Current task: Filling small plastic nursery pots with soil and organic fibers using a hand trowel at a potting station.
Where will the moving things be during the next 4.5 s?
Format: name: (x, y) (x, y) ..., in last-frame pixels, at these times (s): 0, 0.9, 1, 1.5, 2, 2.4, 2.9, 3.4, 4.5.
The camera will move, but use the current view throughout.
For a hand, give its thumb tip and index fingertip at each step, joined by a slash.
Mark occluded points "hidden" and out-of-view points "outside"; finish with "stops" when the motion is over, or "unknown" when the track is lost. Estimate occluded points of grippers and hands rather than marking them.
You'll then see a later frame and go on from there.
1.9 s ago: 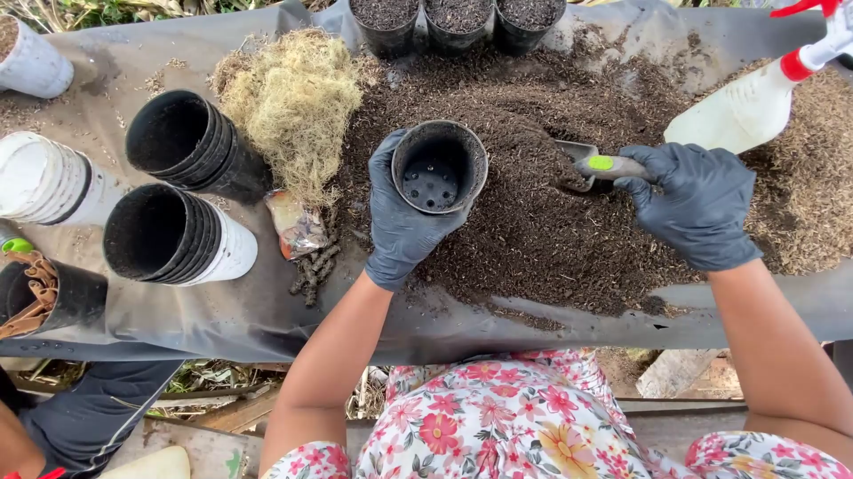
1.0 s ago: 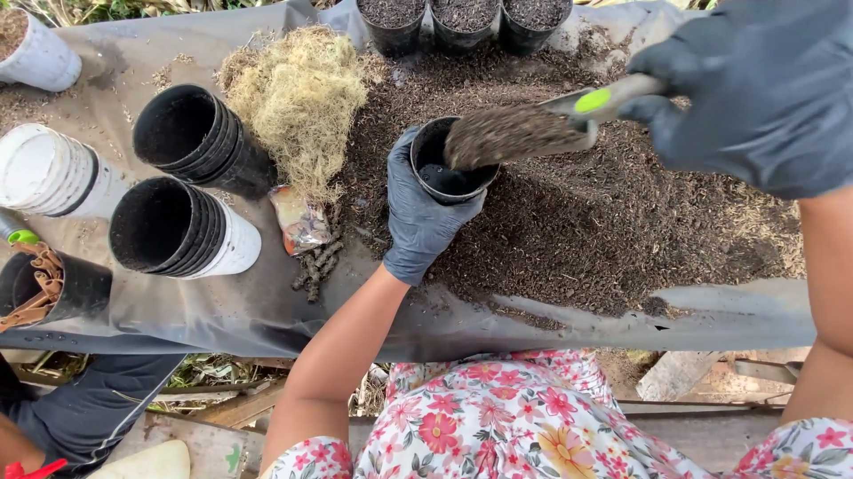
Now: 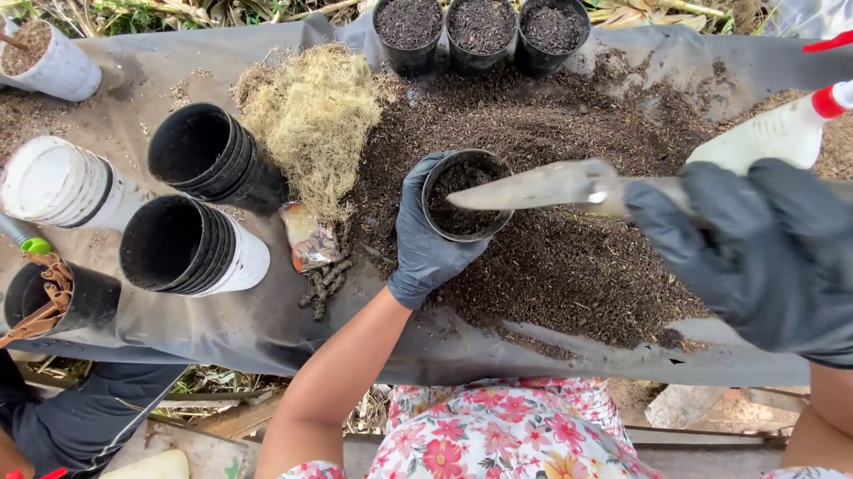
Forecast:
metal hand trowel with gray and green handle: (600, 189) (552, 157) (562, 158) (572, 194) (575, 167) (565, 168) (571, 127) (568, 132) (582, 166)
right hand: (651, 217)/(719, 252) (575, 168)/(627, 157) (594, 155)/(650, 164) (612, 218)/(655, 165) (615, 204)/(629, 201) (589, 175)/(670, 198) (601, 109)/(647, 89) (601, 108)/(642, 95) (615, 173)/(665, 177)

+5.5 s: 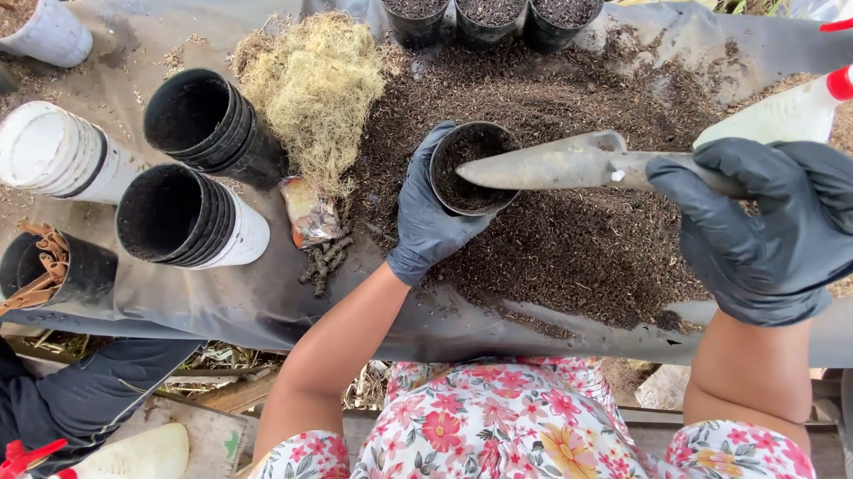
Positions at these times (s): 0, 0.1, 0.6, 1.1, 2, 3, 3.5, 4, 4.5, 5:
small black plastic nursery pot: (476, 168) (479, 171) (482, 172) (485, 174) (482, 167) (488, 157) (504, 150) stops
metal hand trowel with gray and green handle: (613, 164) (607, 174) (631, 186) (610, 173) (631, 191) (718, 148) (619, 161) stops
left hand: (505, 201)/(454, 127) (500, 201)/(460, 131) (505, 205)/(459, 132) (515, 200)/(473, 133) (507, 203)/(461, 123) (505, 201)/(460, 118) (519, 195)/(477, 114) (348, 101)/(329, 77) (356, 169)/(333, 156) (315, 113)/(309, 107)
right hand: (663, 162)/(710, 147) (666, 172)/(653, 168) (699, 197)/(673, 194) (659, 178)/(655, 179) (708, 225)/(666, 195) (757, 164)/(785, 158) (656, 199)/(660, 160) (683, 216)/(696, 195) (659, 237)/(660, 218) (622, 237)/(616, 224)

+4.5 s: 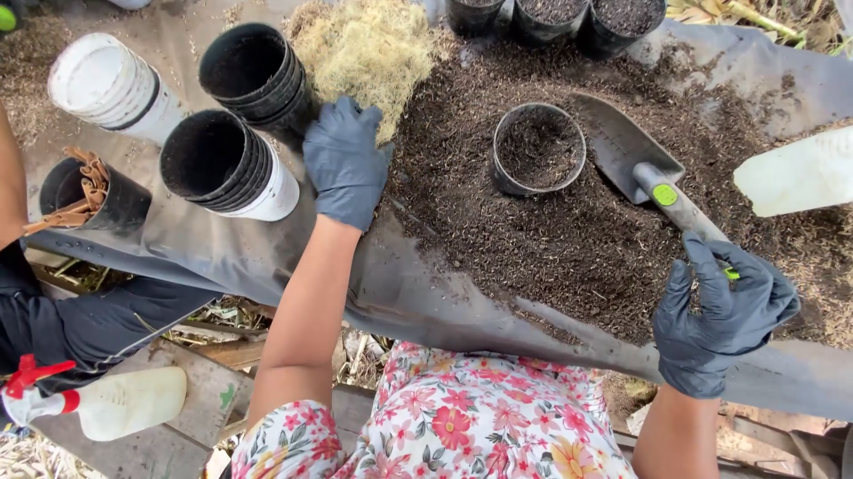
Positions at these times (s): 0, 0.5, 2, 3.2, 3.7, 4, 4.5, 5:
small tuft of pale plant fiber: hidden hidden hidden (603, 223) (622, 218) (623, 206) (603, 178) (602, 168)
left hand: (391, 146)/(371, 129) (363, 80)/(360, 73) (390, 112)/(374, 121) (369, 117)/(373, 115) (442, 129)/(438, 120) (595, 198)/(605, 173) (593, 191)/(594, 174) (592, 173)/(583, 158)
right hand: (687, 255)/(691, 235) (649, 248)/(645, 235) (403, 137)/(397, 141) (611, 238)/(617, 202) (640, 214)/(628, 201) (624, 209)/(645, 183) (615, 184)/(629, 175) (591, 172)/(614, 165)

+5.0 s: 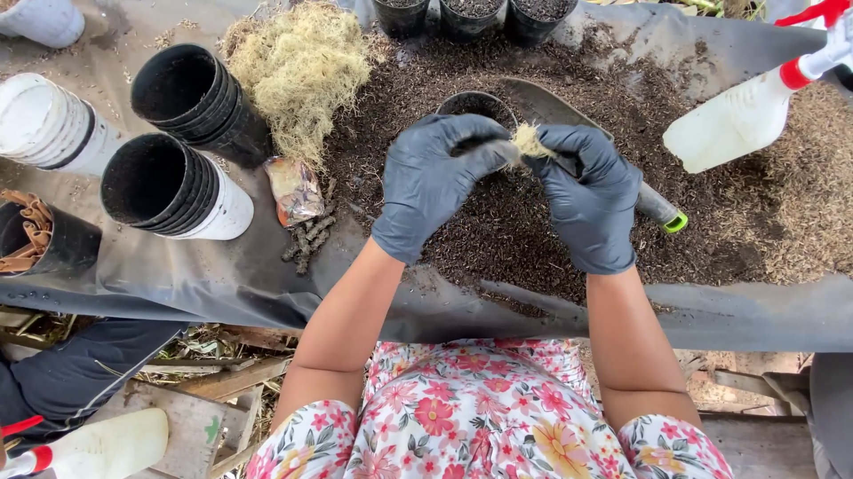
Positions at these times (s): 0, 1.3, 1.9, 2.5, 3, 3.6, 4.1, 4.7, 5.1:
small black plastic nursery pot: (476, 120) (476, 120) (476, 120) (476, 120) (476, 120) (453, 134) (382, 119) (378, 145) (361, 143)
metal hand trowel with gray and green handle: (570, 120) (570, 120) (570, 120) (570, 120) (570, 120) (546, 132) (604, 147) (644, 111) (636, 115)
small tuft of pale plant fiber: (526, 141) (457, 158) (457, 154) (457, 150) (456, 153) (462, 148) (384, 130) (379, 156) (366, 154)
left hand: (515, 146)/(507, 134) (482, 186)/(427, 96) (425, 98)/(459, 96) (491, 174)/(427, 98) (489, 174)/(424, 98) (490, 174)/(433, 103) (417, 147)/(343, 95) (409, 173)/(329, 128) (397, 166)/(315, 126)
right hand: (520, 146)/(538, 137) (469, 122)/(463, 147) (455, 153)/(461, 157) (468, 138)/(470, 156) (463, 137)/(462, 142) (562, 118)/(558, 105) (620, 176)/(645, 172) (646, 143)/(652, 110) (645, 146)/(649, 123)

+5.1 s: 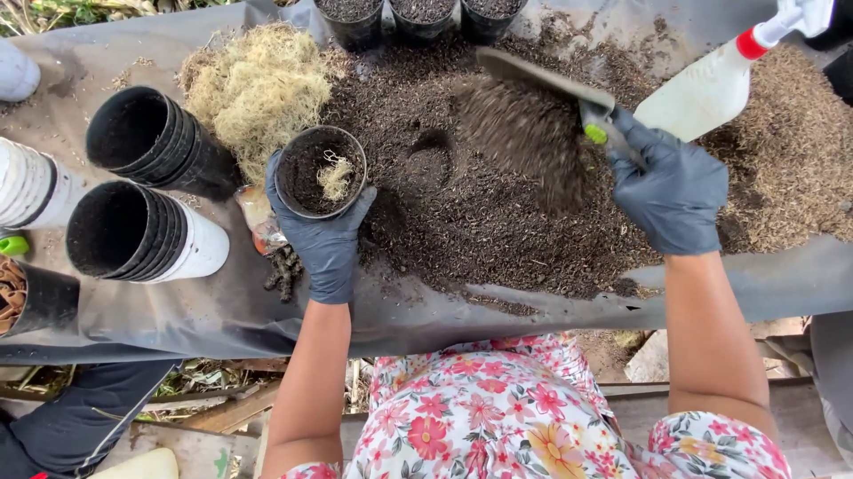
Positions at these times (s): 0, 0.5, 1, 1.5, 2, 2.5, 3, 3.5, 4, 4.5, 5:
small black plastic nursery pot: (320, 172) (327, 179) (329, 176) (348, 179) (335, 177) (334, 179) (328, 178) (313, 180) (299, 186) (284, 189) (323, 185)
metal hand trowel with gray and green handle: (593, 112) (475, 51) (484, 79) (556, 117) (606, 197) (582, 284) (556, 209) (508, 257) (474, 237) (473, 226) (555, 170)
small tuft of pale plant fiber: (335, 177) (335, 185) (334, 181) (356, 185) (347, 183) (345, 185) (340, 183) (325, 185) (313, 189) (300, 192) (336, 189)
left hand: (368, 185)/(278, 155) (371, 189)/(284, 164) (369, 185)/(286, 161) (390, 195)/(308, 160) (381, 192)/(293, 163) (380, 193)/(290, 166) (375, 191)/(284, 168) (363, 186)/(270, 170) (352, 189)/(254, 180) (339, 184)/(229, 183) (372, 197)/(278, 174)
right hand: (613, 136)/(615, 113) (493, 54)/(493, 44) (508, 81)/(499, 68) (579, 116)/(567, 92) (638, 228)/(611, 178) (609, 278)/(570, 258) (580, 192)/(550, 181) (518, 269)/(523, 248) (493, 250)/(491, 222) (488, 248)/(498, 217) (553, 184)/(562, 174)

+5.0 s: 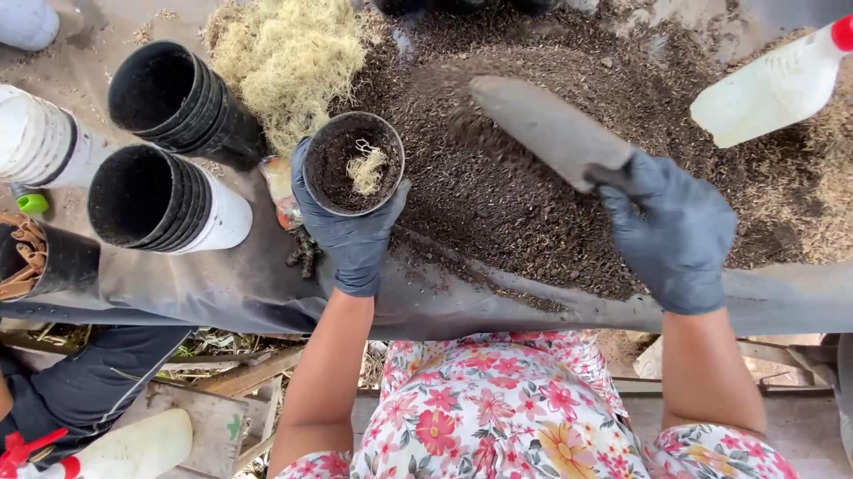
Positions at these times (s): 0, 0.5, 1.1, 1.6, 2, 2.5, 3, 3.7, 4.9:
small black plastic nursery pot: (353, 164) (371, 163) stops
metal hand trowel with gray and green handle: (602, 162) (619, 266) (638, 143) (687, 283) (657, 240) (627, 165) (601, 252) (636, 144) (683, 77)
small tuft of pale plant fiber: (367, 169) (384, 170) stops
left hand: (404, 180)/(307, 149) (417, 181)/(332, 141) (410, 178)/(324, 142) (415, 185)/(331, 145) (413, 182)/(326, 144) (417, 182)/(329, 143) (410, 180)/(319, 145) (413, 190)/(318, 147) (413, 184)/(324, 143)
right hand: (600, 177)/(609, 167) (672, 259)/(618, 234) (669, 140)/(638, 108) (724, 281)/(690, 256) (688, 235)/(652, 212) (636, 143)/(630, 131) (622, 246)/(620, 224) (648, 150)/(659, 144) (669, 100)/(695, 93)

